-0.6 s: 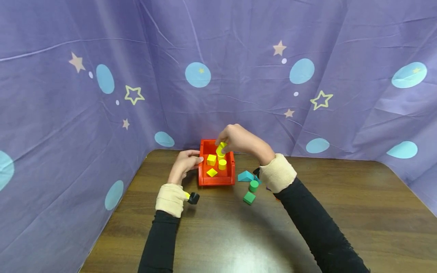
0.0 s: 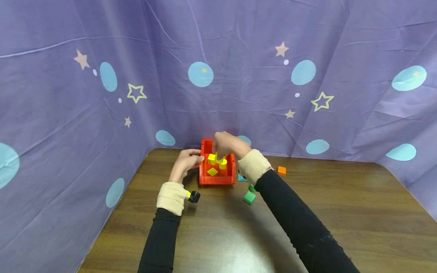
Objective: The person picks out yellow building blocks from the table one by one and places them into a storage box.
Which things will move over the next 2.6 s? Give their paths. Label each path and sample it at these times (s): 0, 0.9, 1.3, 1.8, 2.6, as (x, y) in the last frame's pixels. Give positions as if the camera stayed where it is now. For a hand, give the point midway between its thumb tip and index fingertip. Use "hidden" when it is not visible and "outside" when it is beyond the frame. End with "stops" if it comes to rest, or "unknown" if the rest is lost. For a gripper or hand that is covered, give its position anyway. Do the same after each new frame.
right hand: (212, 157) (213, 164) (213, 166) stops

